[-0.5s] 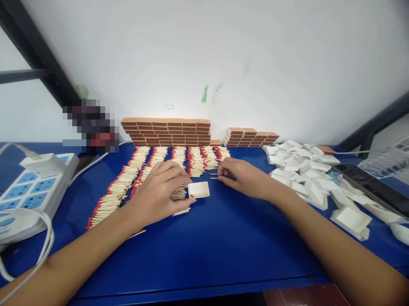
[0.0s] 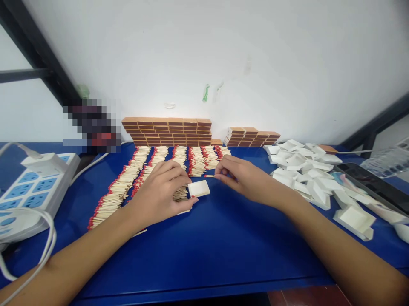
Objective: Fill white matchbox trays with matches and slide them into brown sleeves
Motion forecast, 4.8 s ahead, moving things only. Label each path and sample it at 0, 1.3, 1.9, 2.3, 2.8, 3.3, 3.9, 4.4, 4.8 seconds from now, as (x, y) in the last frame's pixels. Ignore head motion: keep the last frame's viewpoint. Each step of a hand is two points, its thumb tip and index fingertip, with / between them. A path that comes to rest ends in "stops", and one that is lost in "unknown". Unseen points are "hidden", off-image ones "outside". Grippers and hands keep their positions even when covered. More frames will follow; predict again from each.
red-tipped match: hidden (225, 167) (224, 167) (207, 180) hidden hidden hidden hidden hidden
red-tipped match: hidden hidden hidden hidden hidden hidden (210, 170) (211, 172) (199, 190)
left hand: (196, 197)/(193, 187) (200, 203)/(196, 195) (200, 204)/(195, 195) (197, 199)/(194, 191) (200, 203)/(196, 194) (201, 204)/(195, 195) (200, 204)/(195, 195) (199, 202)/(194, 194) (198, 195)/(192, 187)
right hand: (219, 175)/(220, 178) (231, 166)/(232, 168) (231, 166)/(232, 170) (215, 178)/(217, 182) (219, 168)/(217, 169) (219, 169)/(217, 170) (217, 169)/(217, 172) (219, 169)/(220, 173) (207, 186)/(207, 190)

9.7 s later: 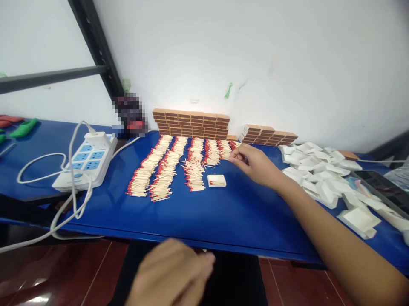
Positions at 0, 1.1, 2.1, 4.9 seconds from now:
left hand: (193, 247)/(209, 246) (214, 189)/(210, 181) (214, 181)/(212, 174) unknown
right hand: (230, 159)/(234, 162) (230, 161)/(228, 162) (221, 176)/(224, 180) (231, 166)/(234, 169)

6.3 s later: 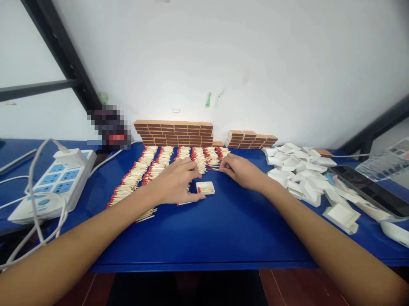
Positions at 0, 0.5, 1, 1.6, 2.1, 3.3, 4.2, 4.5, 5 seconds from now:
right hand: (222, 168)/(223, 171) (223, 169)/(223, 172) (220, 170)/(221, 173) (216, 168)/(216, 170) (218, 168)/(214, 168) (217, 170)/(218, 173) (210, 173)/(213, 176) (214, 169)/(217, 172) (219, 167)/(219, 166)

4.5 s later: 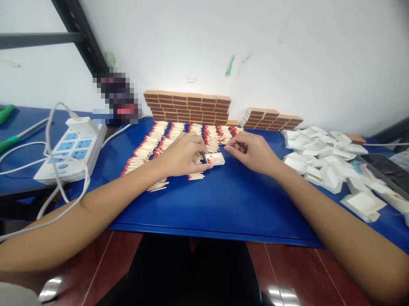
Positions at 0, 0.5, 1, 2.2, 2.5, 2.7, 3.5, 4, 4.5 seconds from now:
red-tipped match: hidden hidden hidden hidden hidden hidden (223, 150) (224, 149) (215, 154)
right hand: (227, 147)/(229, 151) (231, 146)/(230, 146) (230, 146)/(229, 148) (222, 153)/(223, 157) (227, 148)/(226, 151) (230, 147)/(230, 148) (231, 150)/(230, 153) (230, 150)/(230, 152) (223, 153)/(224, 156)

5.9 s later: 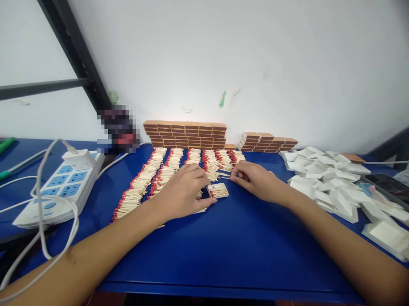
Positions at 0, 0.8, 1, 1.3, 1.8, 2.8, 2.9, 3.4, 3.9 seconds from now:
right hand: (232, 176)/(234, 181) (224, 174)/(223, 176) (225, 174)/(226, 177) (235, 170)/(236, 174) (236, 172)/(238, 175) (226, 177)/(230, 180) (227, 176)/(230, 178) (232, 174)/(234, 178) (235, 173)/(236, 177)

